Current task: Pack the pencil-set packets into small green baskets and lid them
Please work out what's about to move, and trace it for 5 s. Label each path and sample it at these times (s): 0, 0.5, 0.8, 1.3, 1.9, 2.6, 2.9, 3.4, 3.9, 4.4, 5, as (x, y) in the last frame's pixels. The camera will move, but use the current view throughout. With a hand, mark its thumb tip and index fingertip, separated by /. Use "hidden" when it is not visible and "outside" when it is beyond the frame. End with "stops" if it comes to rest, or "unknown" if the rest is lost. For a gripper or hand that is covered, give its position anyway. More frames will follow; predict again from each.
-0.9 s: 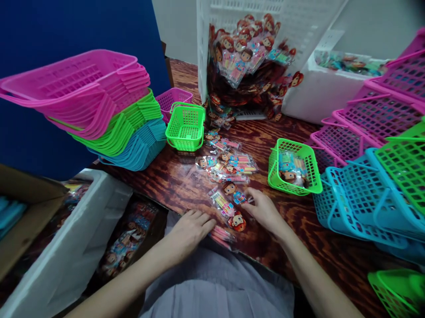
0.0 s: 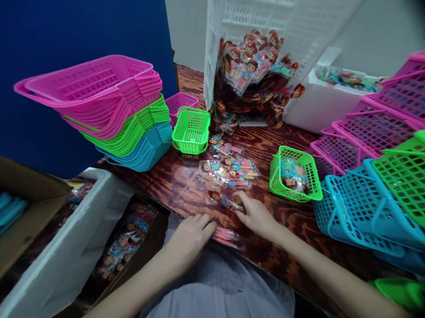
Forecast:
stack of pencil-set packets: (220, 235) (224, 230) (229, 231) (226, 226) (226, 220) (228, 222) (227, 222) (225, 223) (226, 225) (227, 226) (230, 229)
red-haired character pencil packet: (223, 201) (227, 217) hidden hidden hidden hidden hidden hidden hidden hidden hidden
cartoon pencil packet: hidden hidden hidden (233, 166) (239, 182) (232, 205) hidden hidden hidden hidden hidden
brown-haired character pencil packet: hidden hidden hidden hidden hidden (247, 177) (242, 183) (237, 189) (236, 198) (242, 215) (236, 217)
left hand: (201, 234)/(213, 230) (211, 224)/(219, 219) (220, 226)/(232, 215) (224, 230)/(225, 226) (218, 225)/(225, 220) (222, 228)/(226, 222) (223, 228)/(224, 223) (220, 227)/(225, 222) (216, 227)/(225, 221) (218, 221)/(226, 221) (219, 224)/(227, 224)
right hand: (238, 211)/(233, 201) (236, 223)/(230, 223) (235, 223)/(232, 227) (248, 174)/(238, 159) (246, 190)/(246, 180) (249, 211)/(245, 207) (249, 193)/(247, 185) (248, 201)/(240, 195) (252, 213)/(241, 191) (249, 223)/(248, 208) (245, 226)/(240, 218)

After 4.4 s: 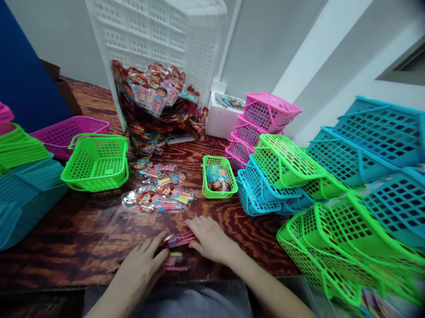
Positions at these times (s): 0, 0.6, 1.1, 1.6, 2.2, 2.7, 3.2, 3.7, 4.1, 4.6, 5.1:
stack of pencil-set packets: (167, 261) (169, 262) (170, 263) (171, 267) (167, 266) (167, 264) (169, 263) (169, 263) (171, 267) (170, 270) (165, 274)
brown-haired character pencil packet: (178, 239) (172, 245) (176, 243) (175, 244) (172, 247) (172, 245) (174, 245) (175, 244) (175, 246) (173, 246) (188, 219)
left hand: (155, 260)/(165, 255) (156, 264)/(165, 259) (164, 267)/(164, 263) (159, 269)/(162, 268) (159, 264)/(165, 260) (159, 266)/(166, 256) (160, 265)/(166, 257) (158, 264)/(166, 258) (159, 270)/(165, 263) (161, 272)/(165, 264) (158, 276)/(165, 266)
right hand: (187, 244)/(183, 228) (184, 249)/(178, 243) (189, 252)/(180, 234) (190, 255)/(180, 237) (186, 254)/(177, 244) (185, 253)/(178, 242) (185, 252)/(178, 242) (186, 251)/(177, 242) (189, 253)/(177, 239) (187, 254)/(177, 240) (195, 232)/(193, 223)

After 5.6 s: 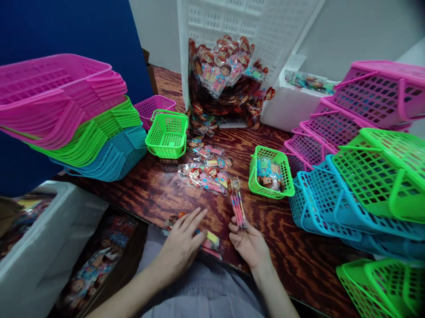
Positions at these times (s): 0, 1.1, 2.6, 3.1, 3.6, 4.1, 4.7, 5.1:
stack of pencil-set packets: (206, 240) (209, 240) (205, 238) (205, 234) (196, 229) (193, 234) stops
brown-haired character pencil packet: (237, 204) (211, 227) hidden hidden hidden hidden hidden hidden
red-haired girl pencil packet: hidden hidden (199, 201) (196, 200) (202, 203) (201, 214) (206, 224) (221, 204)
left hand: (198, 238)/(206, 234) (198, 235)/(212, 221) (201, 236)/(207, 230) (199, 237)/(207, 228) (186, 233)/(195, 224) (174, 237)/(189, 226) (179, 237)/(193, 231) (181, 239)/(195, 230)
right hand: (238, 221)/(239, 212) (216, 223)/(210, 225) (209, 205)/(208, 204) (206, 204)/(204, 199) (209, 208)/(205, 206) (215, 225)/(201, 205) (218, 230)/(204, 218) (224, 213)/(223, 204)

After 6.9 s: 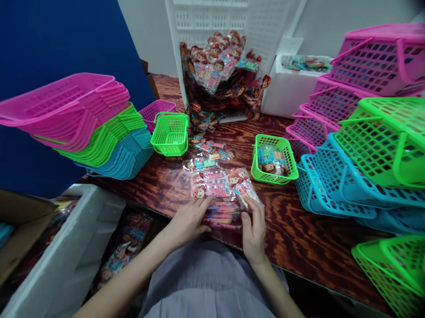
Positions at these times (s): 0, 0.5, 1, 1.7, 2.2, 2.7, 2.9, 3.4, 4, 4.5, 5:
stack of pencil-set packets: (219, 215) (226, 223) (227, 217) (226, 233) (224, 239) (224, 240) (223, 242) (222, 244) stops
left hand: (207, 227)/(213, 196) (227, 228)/(223, 205) (220, 237)/(227, 224) (219, 241)/(225, 236) (215, 242)/(218, 244) (215, 242)/(224, 237) (216, 244)/(221, 244) (216, 245)/(218, 245) stops
right hand: (246, 214)/(244, 201) (249, 217)/(247, 205) (241, 237)/(242, 226) (244, 234)/(243, 237) (242, 230)/(240, 229) (237, 228)/(234, 227) (238, 229)/(235, 221) (241, 235)/(237, 239) (239, 232)/(236, 230) (241, 236)/(239, 233) (235, 241)/(233, 238)

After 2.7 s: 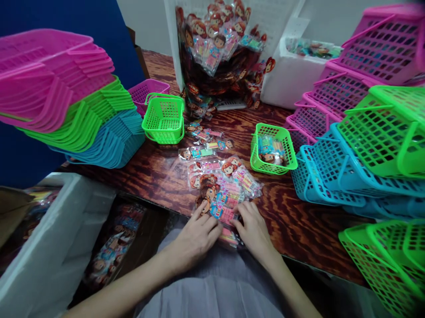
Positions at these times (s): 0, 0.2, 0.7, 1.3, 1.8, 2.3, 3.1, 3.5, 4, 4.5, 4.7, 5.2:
left hand: (214, 232)/(223, 227) (215, 234)/(219, 233) (215, 235)/(216, 234) (216, 234)/(219, 232) (216, 234)/(216, 233) (217, 235)/(216, 232) (212, 233)/(223, 224) (214, 233)/(223, 225) (216, 229)/(228, 214) (214, 229)/(223, 217) (214, 228)/(223, 216) (217, 228)/(222, 220)
right hand: (235, 217)/(233, 217) (236, 218)/(233, 211) (240, 224)/(236, 228) (238, 221)/(234, 219) (240, 224)/(238, 222) (234, 230)/(232, 227) (239, 213)/(236, 210) (235, 217)/(230, 216) (231, 219)/(226, 221) (233, 200)/(228, 188) (235, 203)/(229, 194) (228, 213)/(224, 217)

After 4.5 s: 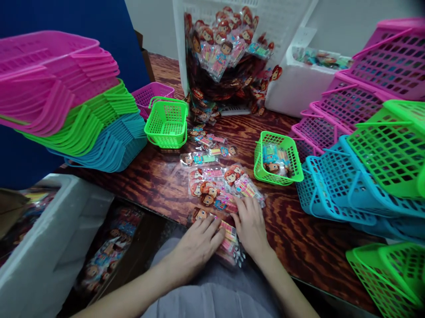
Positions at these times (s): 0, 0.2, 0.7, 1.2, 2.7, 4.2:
red-haired girl pencil packet: (244, 185) (244, 185) (244, 185) (244, 185) (239, 207) hidden
pink character pencil packet: (204, 187) (204, 187) (204, 187) (204, 187) (204, 187) (225, 198)
right hand: (235, 211)/(230, 197) (237, 215)/(230, 204) (230, 227)/(225, 230) (235, 215)/(230, 214) (250, 221)/(248, 201) (241, 214)/(234, 210)

